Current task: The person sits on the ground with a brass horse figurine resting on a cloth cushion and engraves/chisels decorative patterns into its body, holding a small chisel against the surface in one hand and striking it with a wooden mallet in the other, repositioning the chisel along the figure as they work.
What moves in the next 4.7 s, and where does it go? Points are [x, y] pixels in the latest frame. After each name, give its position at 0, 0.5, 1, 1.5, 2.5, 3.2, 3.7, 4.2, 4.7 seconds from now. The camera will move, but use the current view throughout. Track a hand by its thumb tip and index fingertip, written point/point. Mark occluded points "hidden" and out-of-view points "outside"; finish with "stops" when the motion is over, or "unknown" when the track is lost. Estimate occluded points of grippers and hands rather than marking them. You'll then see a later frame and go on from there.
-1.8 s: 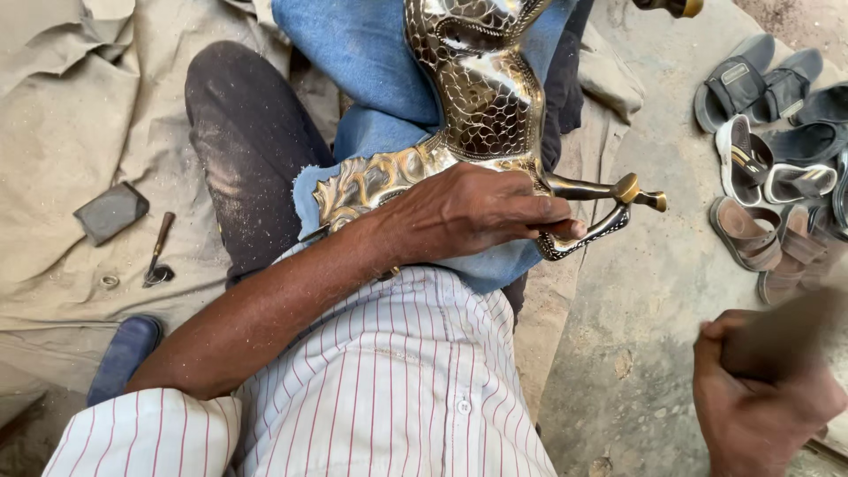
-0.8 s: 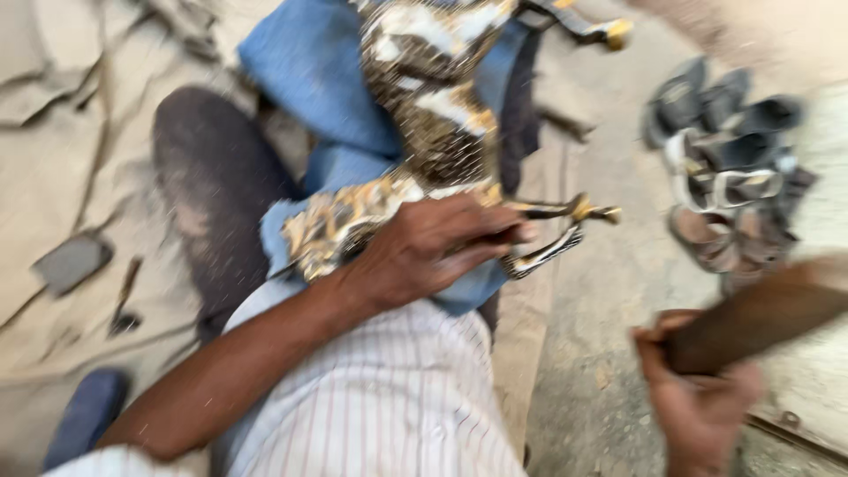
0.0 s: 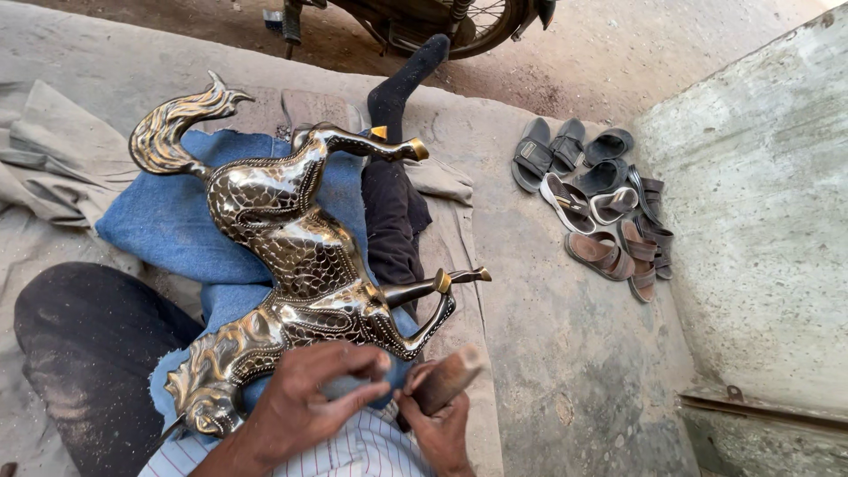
wooden stick mallet: [444, 382] [409, 361] [407, 376] [408, 385] [468, 399] [583, 351] [565, 332] [539, 344] [613, 339]
small brown chisel: [371, 367] [331, 411] [320, 424] [320, 430] [328, 366] [407, 352] [414, 343] [413, 345] [411, 334]
left hand: [379, 394]/[380, 357] [310, 415]/[325, 394] [309, 427]/[317, 399] [310, 433]/[314, 412] [348, 386]/[341, 353] [407, 374]/[405, 335] [413, 367]/[411, 331] [410, 365]/[410, 331] [407, 354]/[407, 321]
right hand: [393, 395]/[410, 387] [370, 384]/[384, 377] [372, 401]/[386, 391] [376, 411]/[390, 403] [412, 415]/[427, 408] [538, 412]/[546, 386] [574, 380]/[578, 345] [583, 378]/[582, 351] [583, 353]/[587, 346]

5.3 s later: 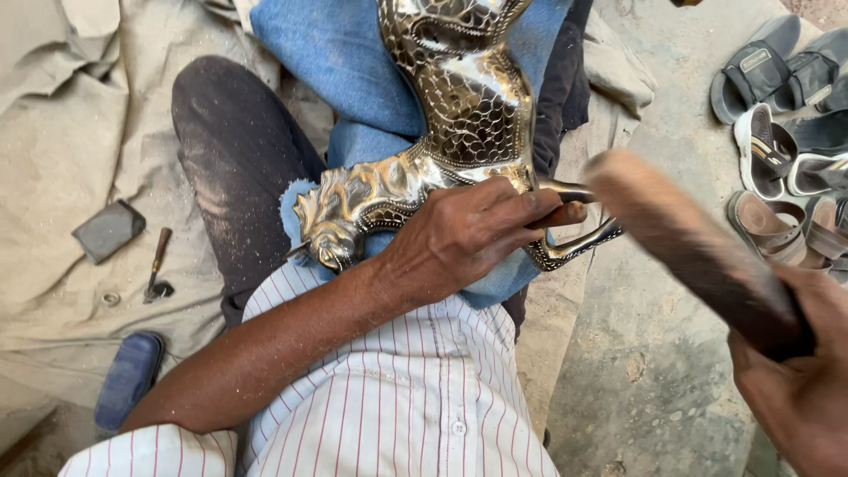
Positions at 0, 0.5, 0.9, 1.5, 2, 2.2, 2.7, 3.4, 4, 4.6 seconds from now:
wooden stick mallet: [702, 258] [810, 325] [695, 256] [695, 255] [714, 275] [785, 280] [639, 308] [666, 357] [701, 312] [732, 207]
small brown chisel: [559, 216] [558, 211] [558, 212] [557, 207] [558, 219] [481, 227] [443, 279] [451, 301] [493, 131] [480, 77]
left hand: [542, 241]/[563, 196] [538, 232]/[557, 189] [540, 235]/[562, 192] [540, 230]/[561, 189] [544, 231]/[562, 204] [512, 232]/[517, 198] [445, 300]/[451, 274] [444, 325]/[457, 286] [488, 167]/[513, 109] [489, 116]/[499, 53]
right hand: [750, 314]/[767, 306] [749, 310]/[767, 304] [738, 313]/[751, 302] [743, 303]/[767, 301] [738, 324]/[761, 307] [665, 313]/[692, 300] [542, 318]/[559, 316] [551, 333]/[578, 337] [600, 327]/[639, 306] [651, 247]/[691, 206]

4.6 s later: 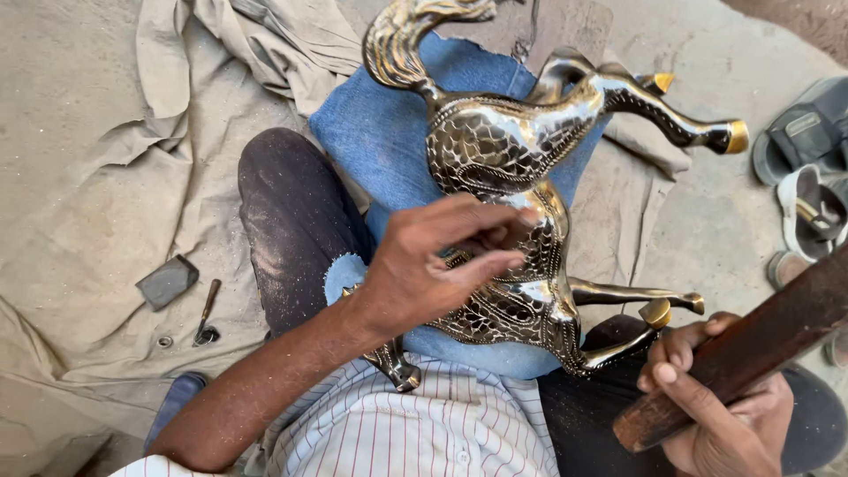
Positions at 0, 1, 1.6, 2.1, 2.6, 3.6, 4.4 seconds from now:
engraved brass horse figurine: [519, 236] [516, 236] [516, 239] [529, 211] [532, 198] [535, 274] [535, 274]
wooden stick mallet: [749, 347] [774, 129] [739, 111] [793, 115] [666, 258] [659, 402] [613, 346]
small brown chisel: [510, 231] [313, 296] [331, 294] [290, 187] outside [499, 248] [516, 302]
left hand: [517, 264]/[528, 215] [326, 313]/[332, 301] [338, 313]/[348, 309] [302, 216]/[303, 213] outside [487, 290]/[507, 246] [489, 321]/[527, 281]
right hand: [667, 372]/[709, 335] [688, 176]/[743, 105] [665, 164]/[710, 101] [699, 177]/[734, 138] [602, 322]/[617, 302] [590, 416]/[626, 372] [548, 421]/[577, 406]

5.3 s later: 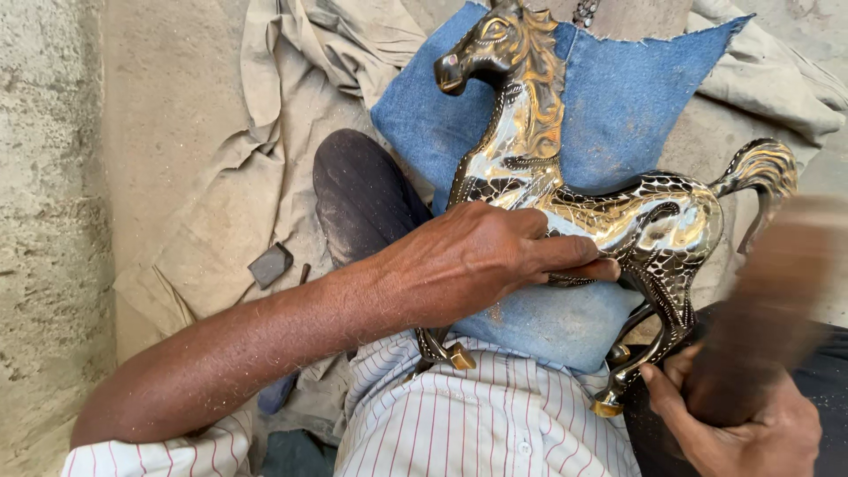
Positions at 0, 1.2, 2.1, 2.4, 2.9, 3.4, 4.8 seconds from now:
wooden stick mallet: [762, 311] [802, 348] outside [834, 362] [735, 337] [769, 334] [793, 314]
small brown chisel: [590, 270] [588, 263] [615, 260] [619, 283] [623, 286] [632, 290] [618, 182]
left hand: [556, 277]/[605, 253] [552, 279]/[603, 247] [589, 286]/[634, 253] [583, 301]/[646, 281] [591, 300]/[658, 285] [585, 299]/[665, 287] [596, 221]/[639, 149]
right hand: [652, 380]/[693, 357] [677, 353]/[707, 350] [765, 417]/[817, 343] [685, 432]/[729, 410] [694, 414]/[749, 402] [683, 412]/[732, 406] [683, 387]/[721, 347]

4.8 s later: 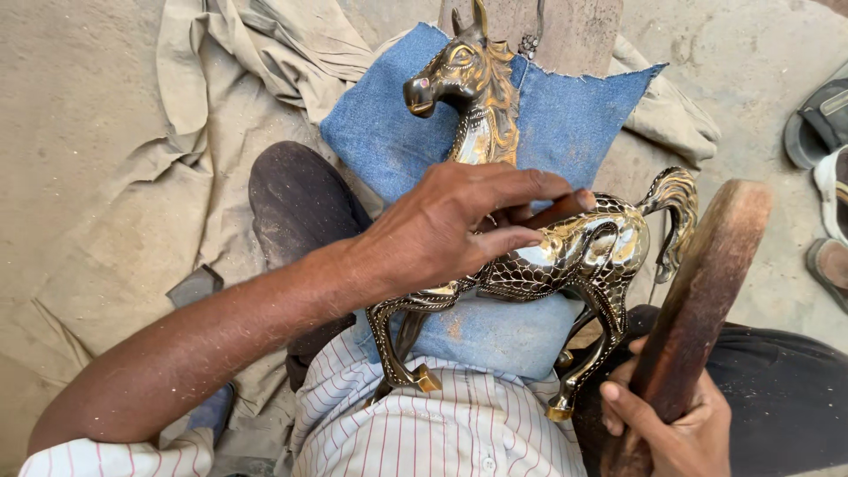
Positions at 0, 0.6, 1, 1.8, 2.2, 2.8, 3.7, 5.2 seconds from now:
wooden stick mallet: [689, 318] [770, 299] [738, 223] [689, 325] [678, 281] [669, 314] [609, 105] [630, 183]
small brown chisel: [559, 212] [574, 185] [559, 166] [532, 172] [475, 230] [400, 213] [419, 221] [435, 227]
left hand: [541, 247]/[577, 184] [553, 217]/[587, 163] [550, 207]/[566, 154] [518, 219]/[541, 146] [462, 270]/[480, 204] [412, 255]/[405, 202] [425, 266]/[416, 200] [435, 272]/[439, 196]
right hand: [609, 388]/[636, 349] [685, 362]/[716, 328] [704, 314]/[718, 289] [667, 288]/[686, 277] [650, 258]/[661, 232] [667, 267]/[673, 276] [633, 220]/[647, 222] [664, 246]/[671, 242]

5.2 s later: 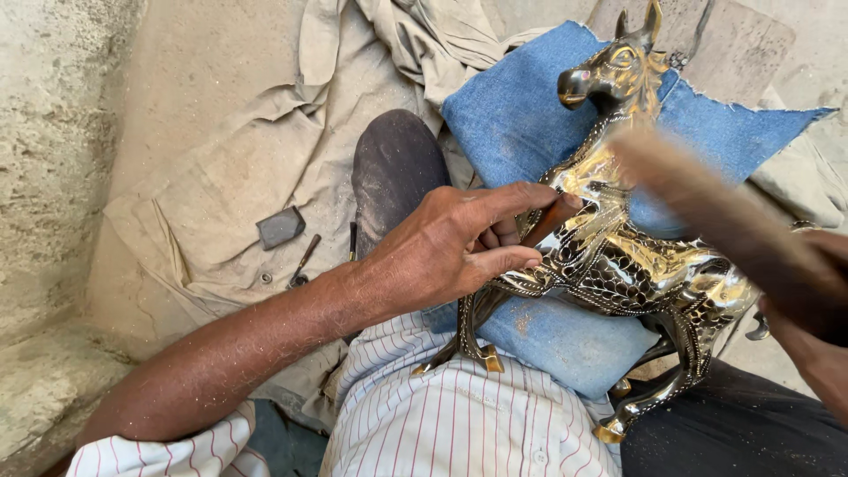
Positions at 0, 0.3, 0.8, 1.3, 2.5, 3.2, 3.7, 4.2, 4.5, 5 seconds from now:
wooden stick mallet: [735, 232] [797, 219] [835, 252] [833, 337] [699, 139] [669, 174] [660, 147] [724, 103] [666, 179] [664, 140]
small brown chisel: [549, 223] [553, 229] [560, 239] [567, 250] [504, 203] [519, 208] [525, 205] stops
left hand: [536, 266]/[562, 194] [538, 273]/[572, 203] [540, 284]/[578, 213] [536, 290]/[584, 226] [520, 240]/[507, 191] [529, 246]/[523, 181] [532, 247]/[529, 182] [533, 250]/[529, 188] stops
right hand: [758, 307]/[767, 305] [757, 315]/[768, 319] [767, 330]/[774, 335] [759, 336]/[766, 336] [761, 200]/[770, 175] [757, 193]/[735, 151] [764, 200]/[718, 175] [741, 196]/[736, 137] [743, 221]/[716, 169] [742, 217]/[721, 168]

